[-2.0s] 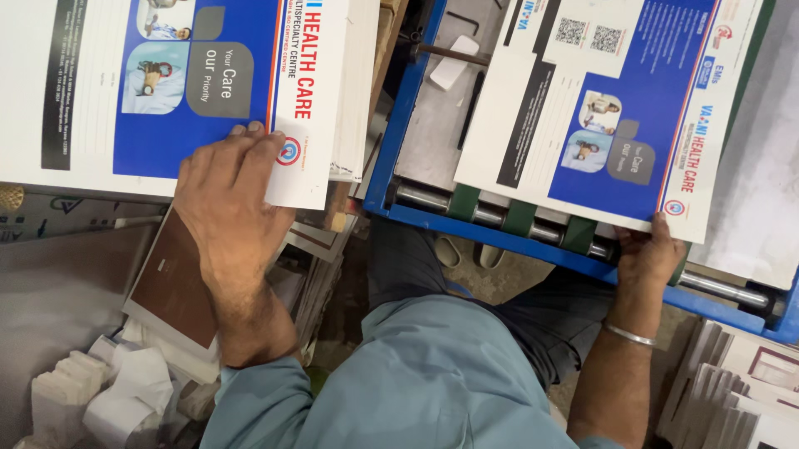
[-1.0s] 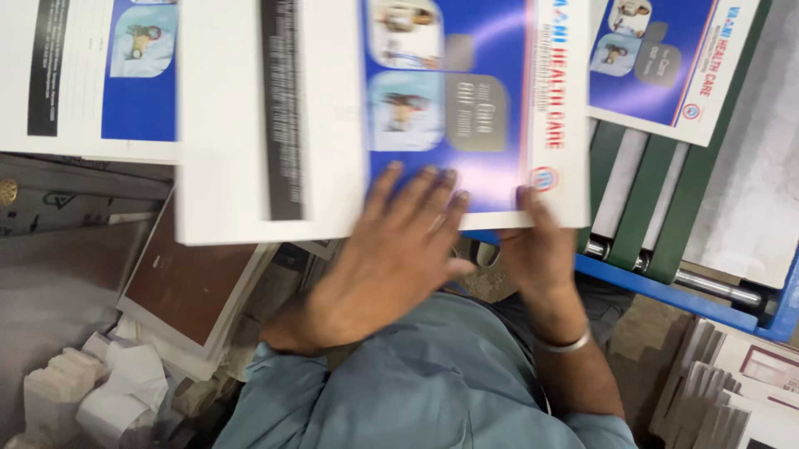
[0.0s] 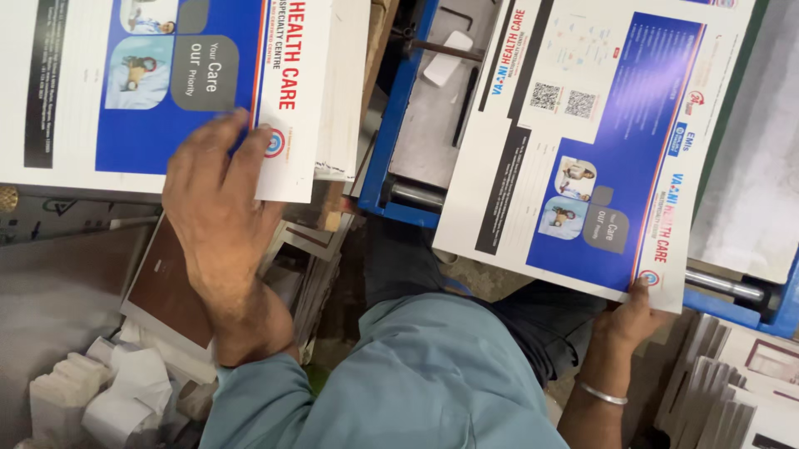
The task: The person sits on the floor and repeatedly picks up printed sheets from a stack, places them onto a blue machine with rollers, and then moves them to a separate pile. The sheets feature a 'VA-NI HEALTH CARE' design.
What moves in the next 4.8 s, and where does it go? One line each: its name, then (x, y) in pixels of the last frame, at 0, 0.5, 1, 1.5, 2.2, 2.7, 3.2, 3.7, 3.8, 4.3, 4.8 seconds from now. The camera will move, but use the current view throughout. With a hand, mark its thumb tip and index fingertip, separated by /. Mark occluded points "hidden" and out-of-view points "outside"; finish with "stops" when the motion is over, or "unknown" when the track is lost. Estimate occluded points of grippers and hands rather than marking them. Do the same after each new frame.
blue and white printed sheet: (593, 137) (596, 113) (603, 70) (623, 50) (623, 50) hidden hidden hidden hidden hidden hidden
blue and white printed sheet: (156, 69) (155, 63) (146, 68) (135, 69) (551, 80) (588, 140) (584, 151) (578, 163) (610, 156) stops
blue and white printed sheet: hidden hidden hidden hidden (135, 68) (160, 60) (140, 54) (127, 98) (128, 105) (115, 90) (85, 88)
left hand: (286, 169)/(263, 133) (274, 164)/(263, 139) (280, 163)/(262, 146) (263, 180)/(250, 122) (297, 182)/(253, 126) (285, 183)/(261, 133) (283, 164)/(252, 121) (291, 175)/(257, 140) (293, 180)/(256, 147) (257, 210)/(233, 175) (173, 165)/(162, 146)
right hand: (644, 270)/(660, 258) (653, 238)/(668, 227) (641, 213)/(633, 204) (566, 210)/(552, 186) (653, 206)/(669, 192) (656, 282)/(668, 269) (649, 273)/(663, 261) (653, 242)/(649, 233) (636, 257)/(631, 249) (491, 310)/(492, 298) (525, 281)/(516, 263)

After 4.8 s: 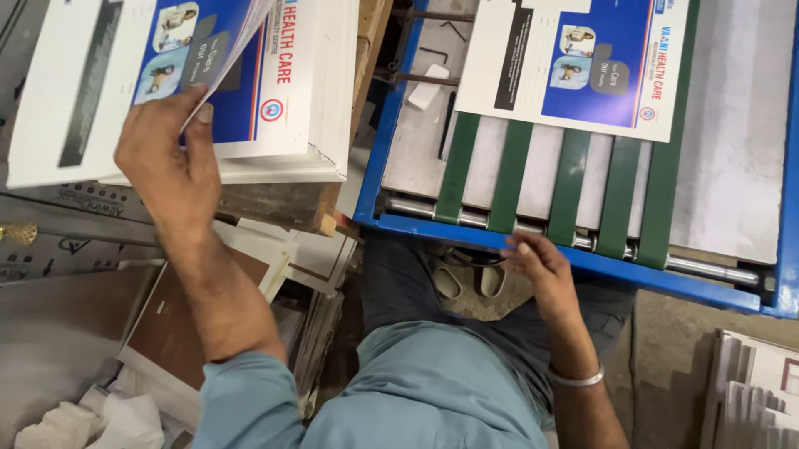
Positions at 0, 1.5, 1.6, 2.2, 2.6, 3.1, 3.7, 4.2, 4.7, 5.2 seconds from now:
blue and white printed sheet: (137, 69) (550, 109) (554, 99) (560, 43) (560, 43) (560, 43) hidden hidden hidden hidden
blue and white printed sheet: (256, 81) (160, 55) (156, 56) (160, 57) (262, 58) (478, 72) (555, 107) (545, 120) (551, 77) (553, 26)
blue and white printed sheet: hidden hidden hidden hidden (68, 59) (68, 59) (170, 53) (170, 52) (171, 58) (164, 58)
left hand: (207, 115)/(200, 95) (274, 146)/(252, 114) (274, 147)/(252, 116) (255, 145)/(244, 108) (372, 187)/(374, 139) (316, 161)/(291, 109) (287, 159)/(270, 120) (289, 144)/(270, 116) (294, 153)/(275, 127) (242, 149)/(240, 109)
right hand: (523, 244)/(513, 233) (639, 241)/(651, 222) (645, 222)/(661, 215) (608, 212)/(600, 207) (494, 210)/(471, 174) (607, 172)/(620, 158) (649, 234)/(661, 218) (645, 262)/(653, 248) (640, 203)/(644, 195) (597, 217)/(587, 212)

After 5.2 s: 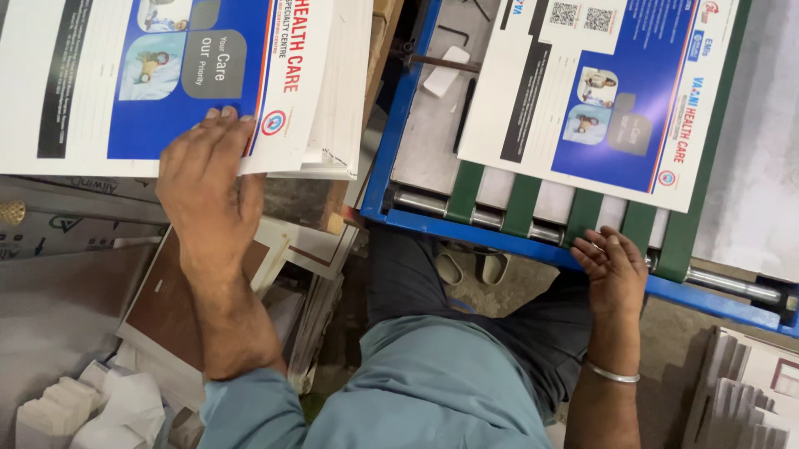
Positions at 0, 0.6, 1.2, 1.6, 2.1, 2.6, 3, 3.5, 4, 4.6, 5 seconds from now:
blue and white printed sheet: (160, 60) (344, 85) (595, 109) (581, 152) (587, 137) (601, 87) (625, 55) (625, 55) hidden hidden hidden
blue and white printed sheet: hidden (90, 68) (167, 64) (172, 60) (178, 63) (180, 55) (182, 48) (356, 78) (585, 86) (587, 155) (586, 134)
blue and white printed sheet: hidden hidden hidden hidden hidden hidden hidden (110, 38) (171, 49) (179, 53) (176, 58)
left hand: (246, 159)/(245, 118) (477, 281)/(479, 214) (284, 155)/(281, 123) (287, 158)/(273, 119) (274, 154)/(277, 131) (284, 156)/(275, 133) (271, 167)/(265, 120) (469, 264)/(476, 203) (297, 158)/(275, 101) (284, 166)/(279, 115) (281, 162)/(277, 132)
right hand: (615, 237)/(605, 229) (510, 202)/(505, 172) (675, 234)/(689, 222) (649, 291)/(664, 274) (664, 264)/(677, 251) (658, 225)/(652, 214) (607, 225)/(599, 214) (500, 208)/(491, 180) (675, 213)/(691, 204) (652, 294)/(664, 278) (661, 260)/(673, 246)

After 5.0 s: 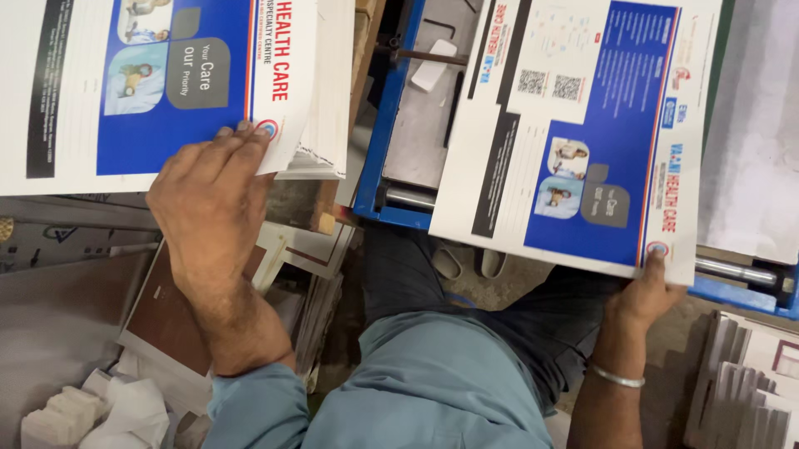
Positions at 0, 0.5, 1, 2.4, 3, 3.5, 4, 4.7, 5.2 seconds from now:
blue and white printed sheet: (574, 125) (593, 64) (593, 64) (593, 64) hidden hidden hidden hidden hidden
blue and white printed sheet: (147, 69) (147, 71) (294, 93) (564, 169) (571, 115) (582, 60) (582, 60) hidden hidden
blue and white printed sheet: hidden hidden (51, 82) (51, 82) (138, 90) (141, 92) (227, 95) (574, 82) (577, 134)
blue and white printed sheet: hidden hidden hidden hidden hidden hidden outside (122, 76) (138, 74)
left hand: (264, 169)/(257, 140) (279, 190)/(259, 141) (407, 234)/(404, 186) (401, 386)/(402, 368) (273, 163)/(257, 126) (262, 160)/(251, 136) (347, 201)/(348, 147) (295, 157)/(250, 108) (285, 159)/(259, 124)
right hand: (656, 247)/(667, 232) (626, 225)/(617, 216) (536, 233)/(517, 197) (650, 305)/(675, 293) (665, 232)/(677, 216) (637, 238)/(627, 227) (526, 228)/(512, 192) (684, 206)/(695, 198) (650, 272)/(664, 256)

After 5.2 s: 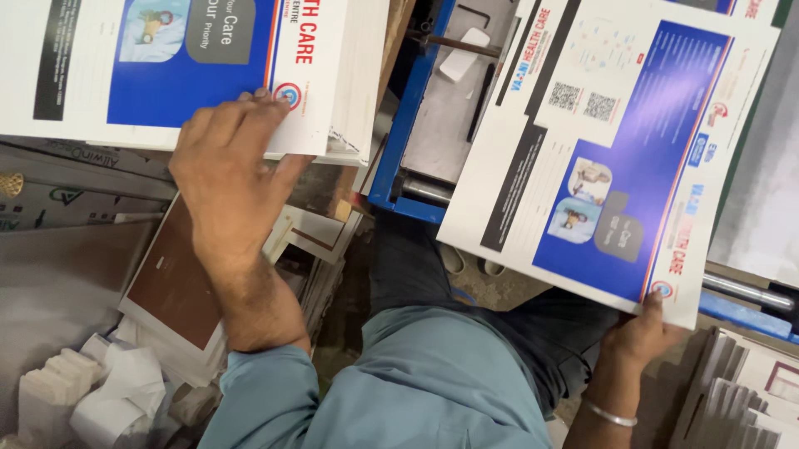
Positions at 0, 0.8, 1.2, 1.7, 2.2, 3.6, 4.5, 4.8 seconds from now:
blue and white printed sheet: (605, 147) (615, 111) (629, 69) (629, 69) (629, 69) hidden hidden hidden
blue and white printed sheet: (162, 47) (155, 45) (160, 40) (288, 71) (524, 94) (609, 122) (673, 28) (673, 28)
blue and white printed sheet: hidden hidden hidden (33, 45) (33, 45) (160, 40) (154, 26) (162, 12)
left hand: (303, 148)/(281, 110) (302, 137)/(275, 106) (299, 142)/(271, 105) (424, 212)/(433, 170) (368, 213)/(345, 149) (330, 136)/(287, 104) (265, 152)/(252, 108) (266, 150)/(246, 108)
right hand: (656, 289)/(671, 275) (671, 244)/(683, 229) (644, 251)/(635, 242) (529, 249)/(509, 204) (638, 203)/(653, 186) (678, 257)/(692, 246) (521, 385)/(519, 384) (514, 414)/(506, 410)

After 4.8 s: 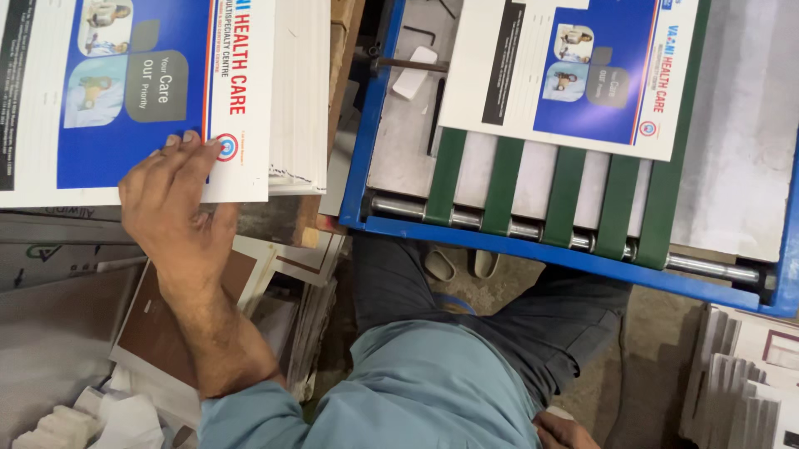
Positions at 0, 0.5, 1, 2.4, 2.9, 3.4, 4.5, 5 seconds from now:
blue and white printed sheet: (122, 72) (117, 77) (117, 88) (572, 64) (573, 34) (573, 34) hidden hidden
blue and white printed sheet: hidden hidden hidden (124, 90) (120, 86) (318, 101) (556, 145) (567, 94)
blue and white printed sheet: hidden hidden hidden hidden hidden (36, 117) (121, 92) (122, 95)
left hand: (238, 186)/(214, 150) (234, 188)/(215, 150) (212, 199)/(194, 152) (255, 195)/(243, 172) (224, 188)/(213, 147) (464, 283)/(456, 214) (275, 176)/(229, 136) (277, 175)/(242, 149)
right hand: (520, 417)/(513, 414) (541, 405)/(533, 395) (520, 377)/(518, 372) (650, 170)/(662, 168) (594, 199)/(583, 191) (495, 198)/(491, 175) (636, 270)/(647, 254) (643, 207)/(647, 198)

